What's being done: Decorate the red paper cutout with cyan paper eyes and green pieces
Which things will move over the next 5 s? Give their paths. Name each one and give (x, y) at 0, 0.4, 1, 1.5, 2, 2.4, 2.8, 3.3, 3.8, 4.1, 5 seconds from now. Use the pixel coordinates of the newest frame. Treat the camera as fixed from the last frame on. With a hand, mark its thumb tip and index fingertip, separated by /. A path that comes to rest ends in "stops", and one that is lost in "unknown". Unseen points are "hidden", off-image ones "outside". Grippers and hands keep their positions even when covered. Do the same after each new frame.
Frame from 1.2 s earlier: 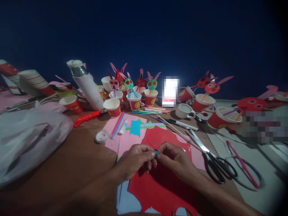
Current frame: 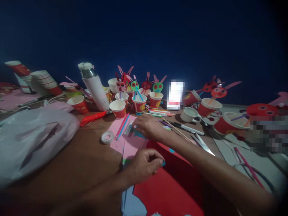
white glue stick: (129, 129) (125, 127) (171, 144) (188, 155) (194, 151) (193, 156) (191, 157) (187, 154) (186, 153) (177, 154) (166, 155)
clear glue cap: (126, 133) (121, 129) (163, 154) hidden hidden hidden hidden hidden (137, 141) stops
small cyan paper circle: (163, 163) (157, 158) (156, 162) (151, 158) (146, 154) (159, 157) stops
left hand: (164, 162)/(164, 164) (156, 157)/(161, 155) (160, 147)/(163, 151) (171, 169)/(165, 171) (162, 152)/(161, 156) (173, 156)/(174, 160) (161, 139)/(161, 145) (140, 146)/(145, 139) (155, 171)/(158, 159) (155, 170)/(158, 161) (159, 174)/(155, 165)
right hand: (137, 127)/(133, 127) (131, 126)/(129, 126) (171, 147)/(164, 140) (187, 150)/(183, 152) (186, 151)/(181, 152) (185, 158)/(181, 161) (183, 159)/(183, 165) (180, 158)/(179, 158) (182, 155)/(180, 153) (173, 156)/(170, 151) (164, 158)/(159, 154)

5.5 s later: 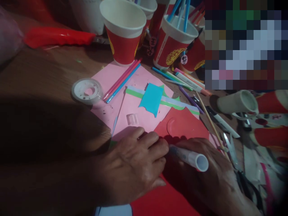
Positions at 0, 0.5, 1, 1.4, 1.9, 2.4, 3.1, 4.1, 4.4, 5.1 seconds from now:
white glue stick: (189, 157) (212, 148) (195, 172) (185, 162) (187, 174) (184, 174) (193, 184) (223, 186) (227, 166) (192, 157)
left hand: (169, 183)/(161, 164) (166, 177)/(163, 161) (175, 183)/(167, 158) (165, 164)/(163, 160) (173, 184)/(167, 176) (173, 187)/(165, 176) (179, 198)/(175, 186) (186, 194)/(178, 166) (168, 185)/(169, 171) (164, 173)/(158, 163)
right hand: (179, 157)/(174, 151) (197, 150)/(195, 145) (186, 180)/(189, 166) (202, 182)/(199, 166) (209, 165)/(205, 196) (206, 172)/(203, 192) (213, 165)/(209, 203) (217, 194)/(211, 172) (223, 166)/(218, 159) (186, 157)/(182, 151)

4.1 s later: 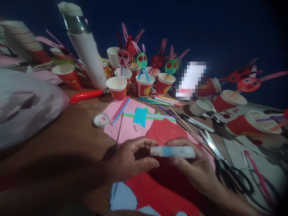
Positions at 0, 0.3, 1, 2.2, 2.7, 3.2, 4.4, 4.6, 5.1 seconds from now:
white glue stick: (173, 152) (180, 144) (168, 147) (166, 147) (171, 146) (174, 146) (175, 146) (169, 147) (166, 146)
left hand: (157, 161)/(155, 151) (154, 165)/(155, 159) (153, 162)/(151, 159) stops
right hand: (169, 155)/(169, 148) (177, 144)/(176, 143) (164, 148)/(163, 146) (162, 148)/(162, 147) (166, 149)/(164, 146) (166, 147)/(166, 142) (168, 148)/(167, 144) (165, 149)/(162, 144) (160, 149)/(160, 144)

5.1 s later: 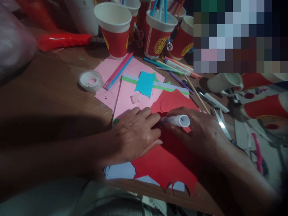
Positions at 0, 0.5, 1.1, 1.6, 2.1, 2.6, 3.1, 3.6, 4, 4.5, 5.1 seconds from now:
white glue stick: (176, 121) (192, 115) (181, 121) (183, 122) (182, 124) (183, 126) (200, 127) (229, 124) (208, 134) (194, 133) (200, 134)
left hand: (161, 139)/(153, 135) (162, 139)/(156, 132) (162, 140)/(156, 132) (161, 129)/(155, 128) (157, 129)/(155, 131) (155, 130)/(157, 130) (156, 130)/(157, 129) (158, 130)/(162, 126) (159, 130)/(163, 127) (159, 129)/(164, 126) (159, 130)/(161, 128)
right hand: (168, 123)/(167, 118) (180, 119)/(182, 115) (173, 123)/(174, 119) (177, 128)/(176, 124) (177, 130)/(173, 125) (179, 132)/(173, 127) (194, 133)/(189, 130) (216, 129)/(214, 127) (201, 139)/(198, 125) (186, 139)/(182, 125) (193, 140)/(188, 125)

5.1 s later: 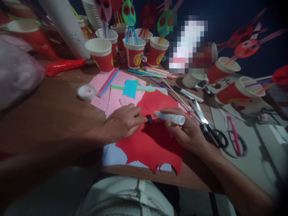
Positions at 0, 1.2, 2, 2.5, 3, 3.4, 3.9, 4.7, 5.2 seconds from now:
white glue stick: (170, 118) (184, 107) (173, 105) (174, 105) (174, 106) (176, 105) (174, 104) (177, 105) (173, 106)
left hand: (143, 122)/(146, 121) (156, 117)/(158, 114) (156, 119)/(152, 117) (156, 118)/(154, 117) stops
right hand: (166, 123)/(161, 113) (181, 106)/(177, 103) (168, 107)/(170, 105) (169, 107)/(171, 106) (169, 108)/(171, 106) (171, 107)/(173, 105) (170, 107)/(170, 104) (172, 107)/(172, 103) (169, 108)/(170, 106)

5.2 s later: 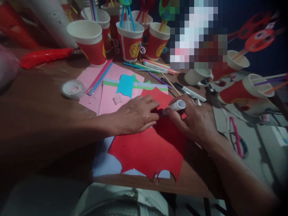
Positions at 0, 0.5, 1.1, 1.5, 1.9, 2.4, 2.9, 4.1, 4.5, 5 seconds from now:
white glue stick: (175, 107) (174, 108) (176, 109) (176, 109) (177, 108) (178, 107) (185, 101) (194, 91) (189, 94) (178, 97)
left hand: (156, 122)/(152, 119) (155, 120)/(153, 119) (156, 121)/(155, 118) (156, 121)/(156, 116) (158, 124)/(154, 119) (159, 124)/(155, 119) (159, 124)/(158, 118) (160, 122)/(169, 110) (161, 120)/(166, 104) (161, 108)/(167, 111)
right hand: (170, 110)/(170, 107) (168, 112)/(169, 109) (170, 111)/(171, 108) (170, 112)/(172, 109) (171, 111)/(172, 109) (171, 110)/(173, 107) (180, 102)/(180, 105) (192, 95)/(195, 85) (192, 97)/(189, 90) (188, 105)/(179, 95)

